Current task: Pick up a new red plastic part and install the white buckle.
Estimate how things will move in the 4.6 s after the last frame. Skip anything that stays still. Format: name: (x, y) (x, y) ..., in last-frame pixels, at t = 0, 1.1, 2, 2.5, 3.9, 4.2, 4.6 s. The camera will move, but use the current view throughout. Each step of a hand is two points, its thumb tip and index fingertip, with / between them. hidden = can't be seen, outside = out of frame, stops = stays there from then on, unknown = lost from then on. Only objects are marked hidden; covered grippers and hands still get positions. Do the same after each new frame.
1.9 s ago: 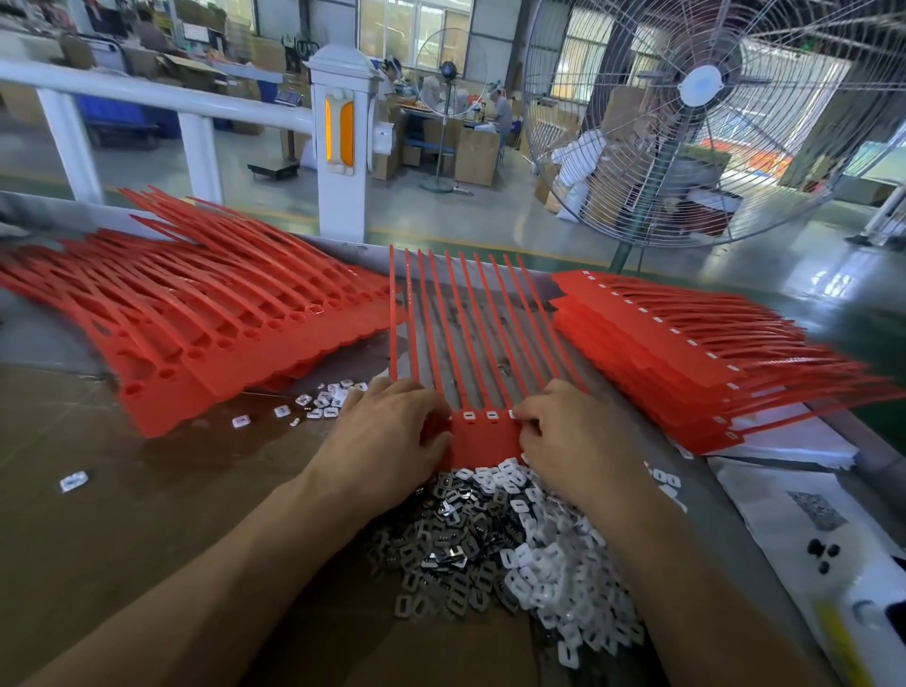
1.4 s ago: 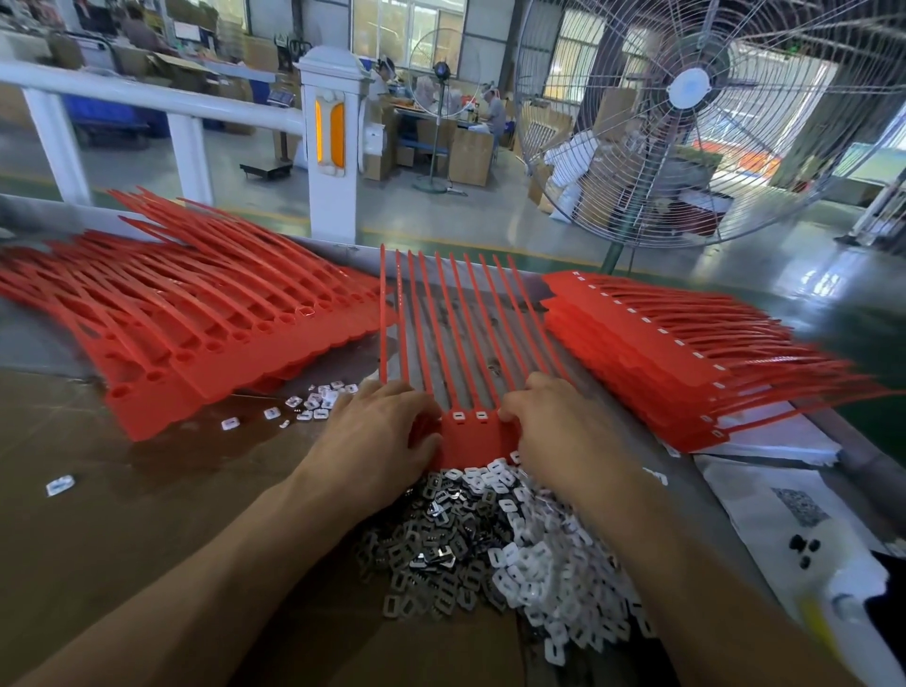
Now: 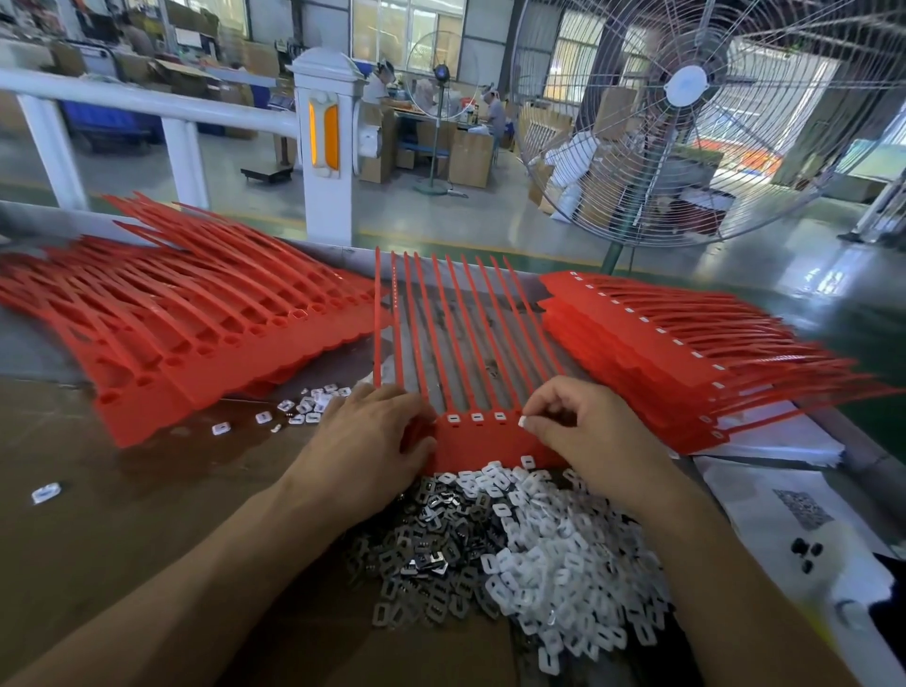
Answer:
white buckle: (528, 462) (528, 462) (528, 462) (528, 462) (550, 409) (558, 404) (551, 406)
right hand: (523, 420)/(527, 422) (535, 412)/(520, 391) (536, 422)/(515, 419) (518, 428)/(513, 424) (551, 405)/(544, 398) stops

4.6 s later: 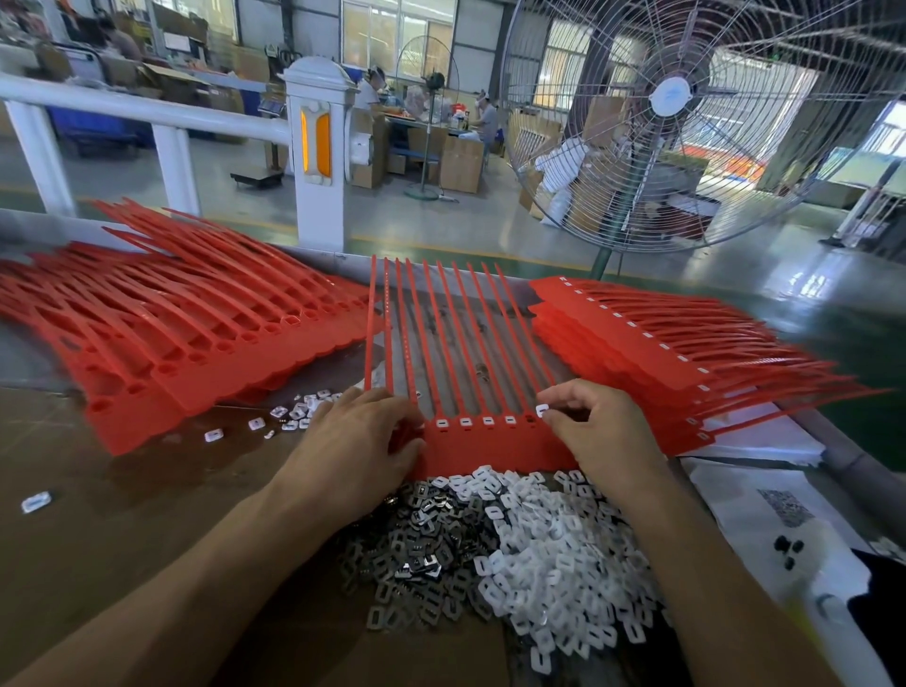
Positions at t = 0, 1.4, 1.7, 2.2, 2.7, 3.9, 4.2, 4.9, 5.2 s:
white buckle: hidden hidden hidden hidden hidden (478, 465) (496, 430) (563, 405) (556, 411)
right hand: (547, 410)/(538, 399) (596, 393)/(578, 378) (561, 405)/(540, 395) (551, 416)/(526, 409) (553, 421)/(527, 423) (479, 462)/(484, 464) (499, 424)/(494, 424) (564, 404)/(560, 395) (559, 409)/(553, 400)

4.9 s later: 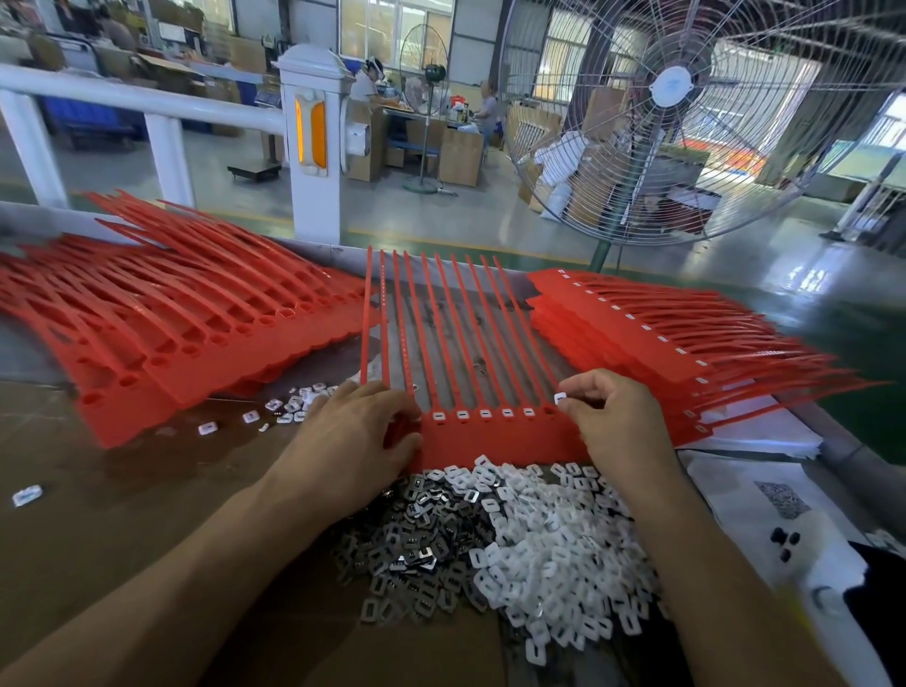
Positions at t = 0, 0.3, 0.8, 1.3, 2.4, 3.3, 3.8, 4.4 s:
white buckle: (561, 398) (553, 404) (549, 409) (549, 410) (549, 410) (551, 411) (553, 402) (547, 412)
right hand: (561, 397)/(557, 388) (556, 402)/(550, 393) (555, 399)/(547, 397) (556, 399)/(551, 400) (554, 399)/(554, 420) (557, 399)/(551, 408) (558, 395)/(555, 395) (554, 407)/(542, 400)

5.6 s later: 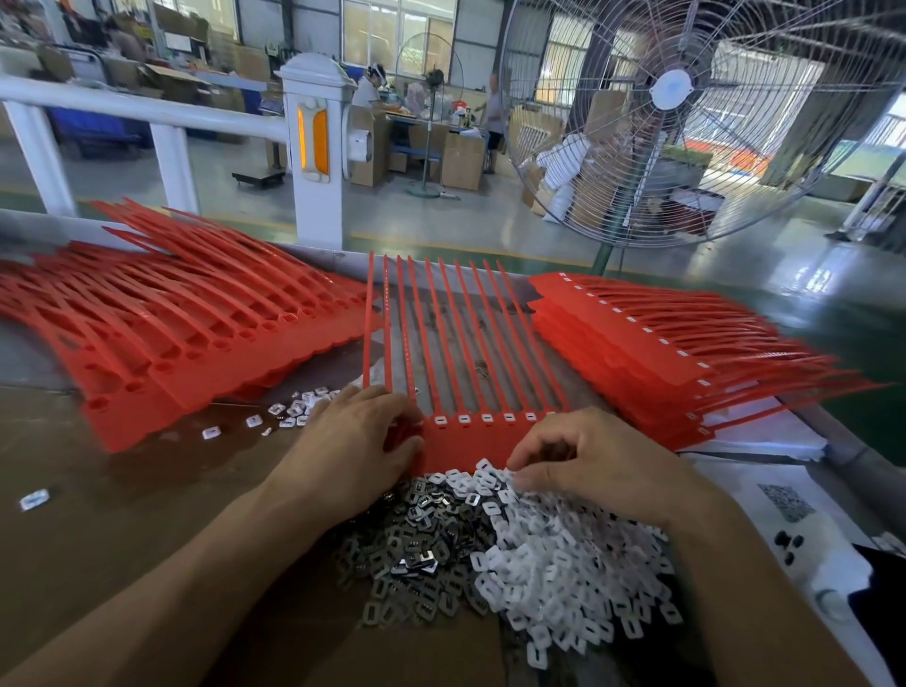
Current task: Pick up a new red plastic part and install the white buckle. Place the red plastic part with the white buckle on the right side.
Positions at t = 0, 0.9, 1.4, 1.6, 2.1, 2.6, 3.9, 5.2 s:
red plastic seal strip: (459, 432) (461, 432) (461, 432) (460, 432) (461, 431) (458, 430) (460, 373) (638, 324)
white buckle: (487, 416) (487, 416) (487, 416) (487, 416) (487, 416) (487, 416) (499, 352) hidden
white buckle: (508, 416) (508, 416) (508, 416) (508, 416) (508, 416) (508, 416) (524, 352) hidden
white buckle: (531, 416) (531, 416) (531, 416) (531, 416) (531, 416) (531, 416) (549, 348) hidden
white buckle: hidden (549, 416) (549, 416) (549, 416) (549, 416) (549, 416) (573, 344) hidden
white buckle: (508, 475) (578, 401) (571, 414) (570, 413) (567, 417) (567, 417) hidden hidden
left hand: (425, 432)/(424, 408) (425, 431)/(424, 406) (424, 434)/(425, 409) (424, 434)/(425, 411) (423, 437)/(389, 373) (419, 436)/(356, 404) (372, 368)/(361, 333) (410, 400)/(416, 367)
right hand: (507, 477)/(508, 468) (583, 397)/(575, 401) (573, 398)/(573, 414) (570, 402)/(575, 415) (580, 404)/(579, 419) (571, 407)/(579, 431) (556, 378)/(543, 367) (649, 363)/(650, 347)

